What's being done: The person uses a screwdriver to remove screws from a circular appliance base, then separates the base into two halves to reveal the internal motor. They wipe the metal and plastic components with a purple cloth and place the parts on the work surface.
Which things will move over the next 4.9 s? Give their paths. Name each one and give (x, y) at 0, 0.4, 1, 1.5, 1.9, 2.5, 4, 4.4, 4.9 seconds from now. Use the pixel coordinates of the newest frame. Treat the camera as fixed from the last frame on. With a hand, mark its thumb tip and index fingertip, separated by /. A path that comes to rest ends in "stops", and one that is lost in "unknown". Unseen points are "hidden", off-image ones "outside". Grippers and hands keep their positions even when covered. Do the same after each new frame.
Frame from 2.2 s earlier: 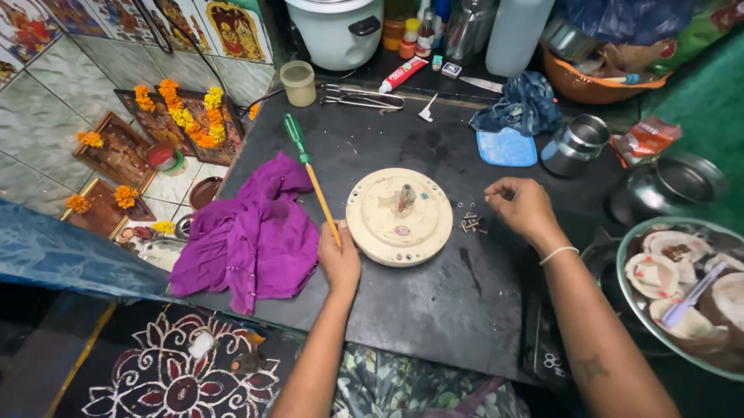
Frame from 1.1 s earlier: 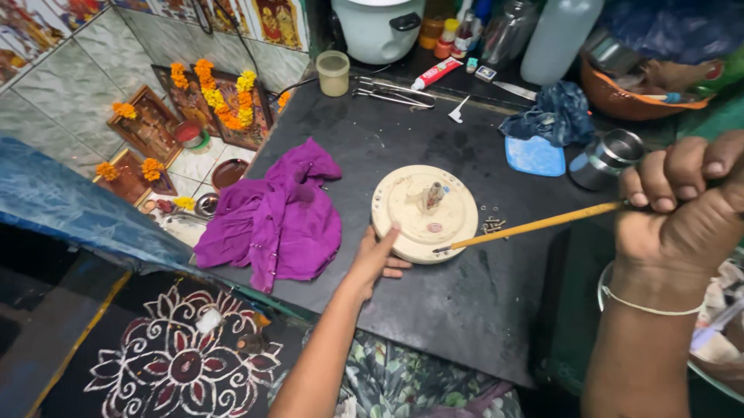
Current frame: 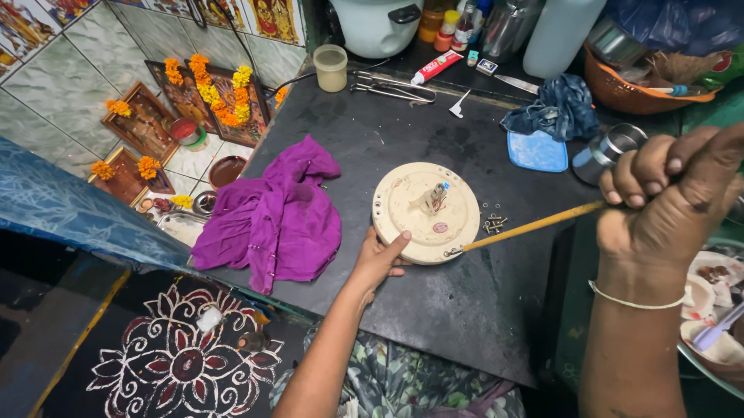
long screwdriver with green handle and yellow shaft: (581, 211) (582, 210) (574, 214) (553, 226) (558, 232) (563, 217) (568, 206) stops
round cream appliance base with central shaft: (425, 212) (427, 213) (428, 213) (427, 212) (428, 209) (429, 208) (426, 208) (424, 209) (412, 200)
right hand: (743, 151)/(674, 189) outside/(676, 188) outside/(697, 189) (737, 140)/(669, 211) outside/(682, 192) outside/(684, 188) outside/(693, 162) outside/(677, 177) (738, 137)/(705, 195)

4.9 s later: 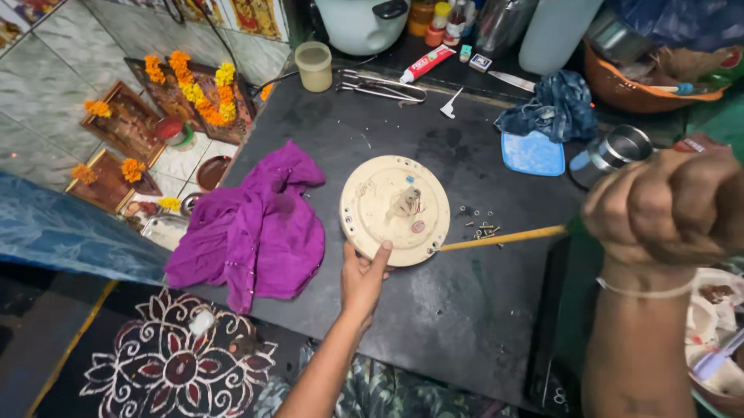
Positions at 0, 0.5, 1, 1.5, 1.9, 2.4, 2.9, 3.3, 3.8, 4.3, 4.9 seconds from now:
long screwdriver with green handle and yellow shaft: (549, 232) (562, 181) (542, 180) (529, 173) (504, 186) (517, 178) (517, 193) (462, 184) (293, 166) (306, 166) (373, 224)
round cream appliance base with central shaft: (395, 210) (390, 212) (391, 207) (386, 206) (381, 206) (383, 206) (392, 206) (383, 209) (394, 210) stops
left hand: (388, 245)/(370, 236) (386, 249)/(349, 241) (413, 193)/(399, 176) (404, 192)/(389, 178) (405, 195)/(390, 180) (403, 194)/(389, 177) (412, 197)/(384, 160) (423, 232)/(424, 217) (360, 223)/(356, 206) (368, 228)/(362, 210) (387, 238)/(391, 217)
right hand: (732, 160)/(696, 221) outside/(666, 124) (717, 87)/(645, 124) (641, 101)/(624, 128) (595, 138)/(594, 143) (581, 100)/(619, 80) (592, 143)/(648, 82) (566, 147)/(599, 84) (419, 241)/(423, 197) stops

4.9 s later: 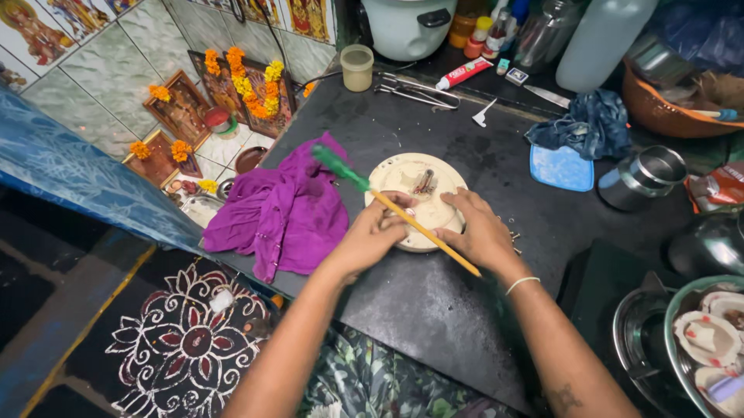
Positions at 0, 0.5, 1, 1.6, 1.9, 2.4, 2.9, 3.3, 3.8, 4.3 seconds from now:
long screwdriver with green handle and yellow shaft: (393, 207) (344, 230) (357, 230) stops
left hand: (405, 223)/(411, 204) (351, 216)/(341, 212) (389, 234)/(389, 229) (396, 237)/(389, 229) (394, 245)/(399, 227) (402, 244)/(393, 228) (386, 237)/(391, 233) (388, 232)/(390, 228) (398, 238)/(385, 231) (378, 219)/(376, 223)
right hand: (436, 236)/(445, 197) (433, 235)/(444, 195) (433, 235)/(445, 195) (433, 236)/(444, 197) (434, 236)/(444, 196) (434, 236)/(444, 196) (434, 236)/(444, 196) (435, 237)/(444, 198) (435, 237)/(443, 197) (445, 220)/(455, 195)

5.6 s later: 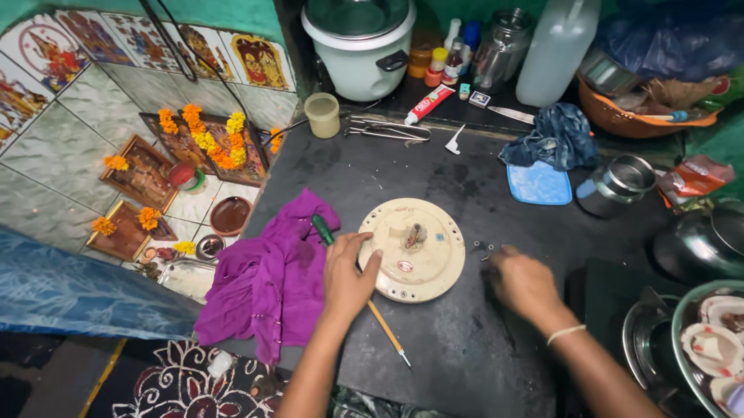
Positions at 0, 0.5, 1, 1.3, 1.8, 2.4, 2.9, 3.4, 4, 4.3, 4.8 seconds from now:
long screwdriver with green handle and yellow shaft: (356, 286) (349, 286) (440, 331) (489, 356) (646, 242) (596, 212) (551, 182) (484, 169) (472, 166) stops
round cream appliance base with central shaft: (410, 250) (408, 246) (411, 249) (416, 250) (410, 246) (402, 250) (372, 242) stops
left hand: (379, 254)/(370, 235) (429, 229)/(404, 222) (421, 235)/(411, 221) (402, 220)/(403, 209) (436, 220)/(420, 210) (397, 218)/(393, 222) (320, 213)/(339, 221) (327, 206)/(344, 219) stops
right hand: (489, 278)/(491, 271) (352, 308)/(345, 280) (440, 338)/(437, 331) (475, 366)/(479, 357) (715, 199)/(654, 203) (713, 161)/(680, 168) (660, 141)/(636, 161) (600, 140)/(547, 148) (593, 141)/(525, 146) stops

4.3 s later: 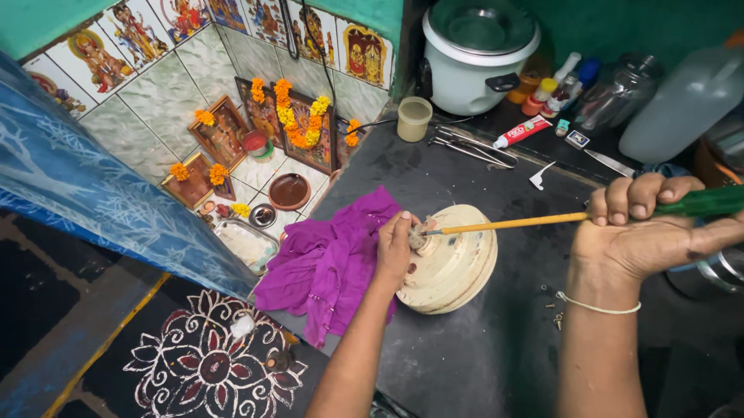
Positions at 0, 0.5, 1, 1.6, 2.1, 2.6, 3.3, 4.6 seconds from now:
long screwdriver with green handle and yellow shaft: (581, 216) (582, 215) (583, 217) (584, 217) (558, 219) (606, 222) (601, 220) (597, 215)
left hand: (405, 215)/(418, 233) (406, 214)/(419, 232) (407, 215)/(420, 232) (408, 215)/(420, 231) (415, 215)/(427, 230) (424, 218)/(435, 233) (423, 219)/(435, 233) (406, 217)/(418, 234)
right hand: outside/(659, 216) outside/(659, 214) outside/(659, 216) outside/(661, 217) (740, 212)/(636, 217) outside/(711, 212) outside/(690, 219) outside/(736, 205)

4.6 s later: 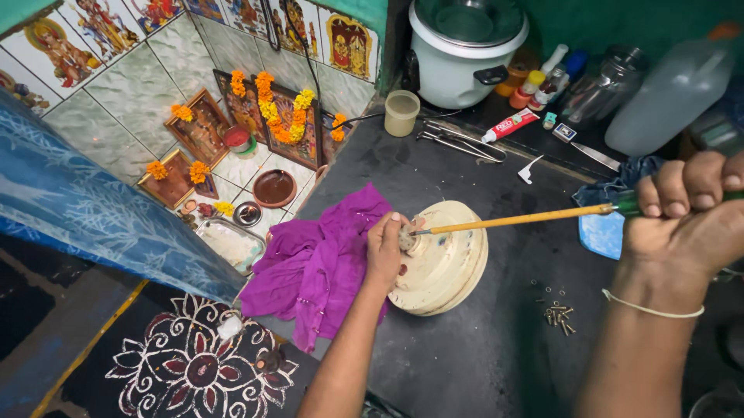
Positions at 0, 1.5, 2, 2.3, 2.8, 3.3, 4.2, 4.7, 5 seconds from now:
long screwdriver with green handle and yellow shaft: (587, 210) (593, 284) (605, 280) (619, 275) (625, 287) (625, 294) (613, 236) (586, 219) (566, 216)
round cream appliance base with central shaft: (438, 258) (444, 269) (446, 270) (456, 277) (456, 286) (446, 279) (431, 254) (426, 248) (425, 245)
left hand: (396, 216)/(409, 233) (413, 220)/(426, 235) (417, 223)/(430, 237) (442, 230)/(449, 243) (457, 244)/(457, 247) (455, 240)/(449, 246) (394, 204)/(408, 222) (383, 201)/(399, 220) (380, 202)/(397, 219)
right hand: outside/(723, 199) (640, 320)/(670, 293) (640, 301)/(667, 313) (671, 312)/(703, 286) (670, 315)/(725, 304) (667, 333)/(703, 298) (701, 233)/(710, 221) (706, 242)/(677, 235) (698, 228)/(679, 224)

